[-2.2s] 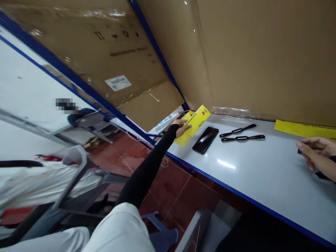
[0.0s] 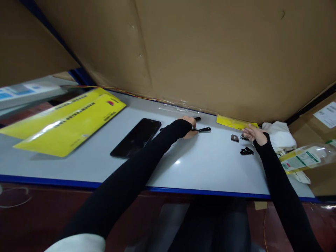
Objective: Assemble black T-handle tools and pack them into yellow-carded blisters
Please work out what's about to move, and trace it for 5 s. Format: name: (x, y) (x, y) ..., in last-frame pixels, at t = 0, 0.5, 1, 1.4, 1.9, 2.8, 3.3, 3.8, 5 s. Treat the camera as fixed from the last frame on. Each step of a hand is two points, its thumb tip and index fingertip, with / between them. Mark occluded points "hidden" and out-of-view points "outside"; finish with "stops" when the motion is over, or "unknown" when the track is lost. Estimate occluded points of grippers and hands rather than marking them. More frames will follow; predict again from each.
black two-handled tool body: (193, 131) (194, 128) (208, 130) (217, 136) (219, 141) (218, 141) (218, 141) (216, 142) (216, 146)
small metal blade: (235, 139) (235, 138) (235, 138) (235, 135) (222, 138) (218, 142) (219, 141) (218, 142) (218, 146)
small black clamp cap: (244, 152) (244, 152) (244, 152) (244, 152) (244, 152) (244, 152) (244, 152) (244, 152) (245, 139)
left hand: (196, 133)/(194, 129) (191, 132)/(195, 124) (211, 129)/(215, 132) (221, 135)/(220, 136) (226, 139)/(221, 140) (222, 137)/(218, 141) (222, 138)/(217, 141) (219, 138)/(215, 141) (218, 142)/(215, 144)
right hand: (245, 122)/(251, 125) (233, 138)/(236, 135) (233, 140)/(237, 137) (235, 129)/(237, 128) (221, 135)/(223, 136) (219, 141)/(219, 139) (227, 135)/(225, 135) (246, 136)/(248, 136) (242, 141)/(240, 140)

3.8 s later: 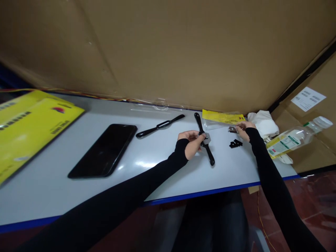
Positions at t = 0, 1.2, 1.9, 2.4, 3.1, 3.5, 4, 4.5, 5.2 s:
black two-handled tool body: (205, 139) (206, 143) (207, 159) (208, 157) (208, 154) stops
small metal blade: (206, 139) (207, 142) (207, 158) hidden hidden hidden hidden hidden hidden
small black clamp cap: (234, 145) (233, 132) (214, 156) (208, 156) (208, 154) (208, 155) (208, 154) (208, 154) (208, 151)
left hand: (207, 135)/(203, 138) (206, 138)/(204, 141) (212, 153)/(208, 155) (216, 147)/(208, 155) (214, 145)/(210, 152) (214, 151)/(208, 151) (212, 152)/(209, 151) (210, 150)/(209, 151) (209, 149)/(211, 150)
right hand: (234, 128)/(236, 128) (230, 134)/(229, 133) (215, 159)/(215, 146) (210, 159)/(216, 144) (211, 151)/(211, 144) (210, 151)/(211, 144) stops

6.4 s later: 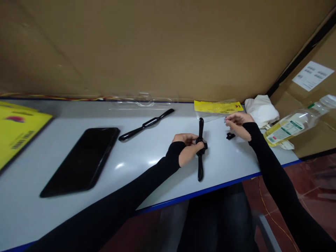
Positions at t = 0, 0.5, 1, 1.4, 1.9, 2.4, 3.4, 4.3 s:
small silver screw: hidden (239, 126) (219, 125) (203, 142) (202, 145) (203, 144) (205, 145) (205, 148)
right hand: (225, 121)/(227, 121) (238, 128)/(239, 125) (216, 125)/(217, 126) (205, 141)/(205, 144) (200, 148)/(206, 146) (203, 150)/(204, 147) (203, 148)/(210, 147) (208, 149)/(206, 149)

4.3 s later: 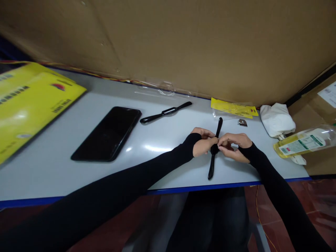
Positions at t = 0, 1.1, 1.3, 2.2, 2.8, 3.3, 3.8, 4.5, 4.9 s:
left hand: (216, 141)/(217, 141) (219, 139)/(216, 140) (219, 139)/(217, 141) (220, 140)/(218, 142) (217, 137)/(216, 139) (217, 135)/(216, 138) stops
right hand: (220, 147)/(219, 147) (216, 151)/(225, 148) (215, 152)/(224, 149) (217, 149)/(219, 140) (216, 143)/(224, 144) (217, 149)/(222, 145) (218, 150)/(220, 142) (219, 148)/(225, 148) (219, 150)/(225, 151)

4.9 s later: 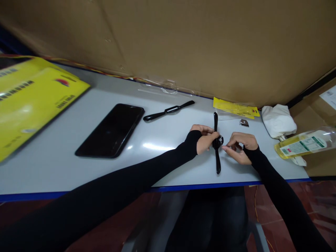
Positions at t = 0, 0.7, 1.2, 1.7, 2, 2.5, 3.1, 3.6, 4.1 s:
black two-handled tool body: (217, 142) (217, 142) (217, 142) (217, 142) (218, 143) (219, 143) (219, 140) (220, 138) (218, 135)
small black clamp cap: (218, 143) (218, 142) (218, 143) (218, 143) (218, 144) (220, 144) (220, 141) (221, 139) (219, 136)
left hand: (218, 133)/(217, 136) (218, 133)/(217, 136) (217, 134)/(217, 137) (218, 133)/(218, 137) (220, 135)/(220, 139) (221, 136)/(221, 142) (222, 133)/(221, 139) (222, 130)/(222, 136) (222, 127)/(220, 134)
right hand: (221, 149)/(227, 151) (222, 147)/(222, 144) (222, 147)/(223, 142) (223, 145)/(221, 144) (219, 144)/(225, 143) (223, 141)/(224, 136) (215, 140)/(221, 136) (221, 132)/(225, 134) (220, 130)/(222, 131)

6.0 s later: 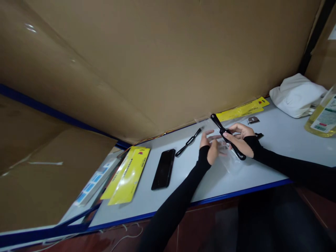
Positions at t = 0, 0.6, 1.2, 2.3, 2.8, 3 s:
black two-handled tool body: (227, 136) (224, 140) (227, 151) (225, 157) stops
small black clamp cap: (228, 134) (228, 143) (228, 151) (227, 157) stops
clear plastic blister shell: (225, 149) (223, 146) (228, 155) (224, 160) stops
yellow backing card: (242, 110) (242, 110) (240, 110) (260, 77) (258, 92) (258, 98)
left hand: (220, 138)/(214, 133) (223, 137)/(214, 142) (229, 145)/(222, 140) (231, 154)/(229, 142) (232, 156)/(229, 143) (232, 157)/(231, 144)
right hand: (221, 135)/(227, 133) (223, 143)/(221, 140) (235, 117)/(241, 119) (288, 56)/(286, 59) unknown

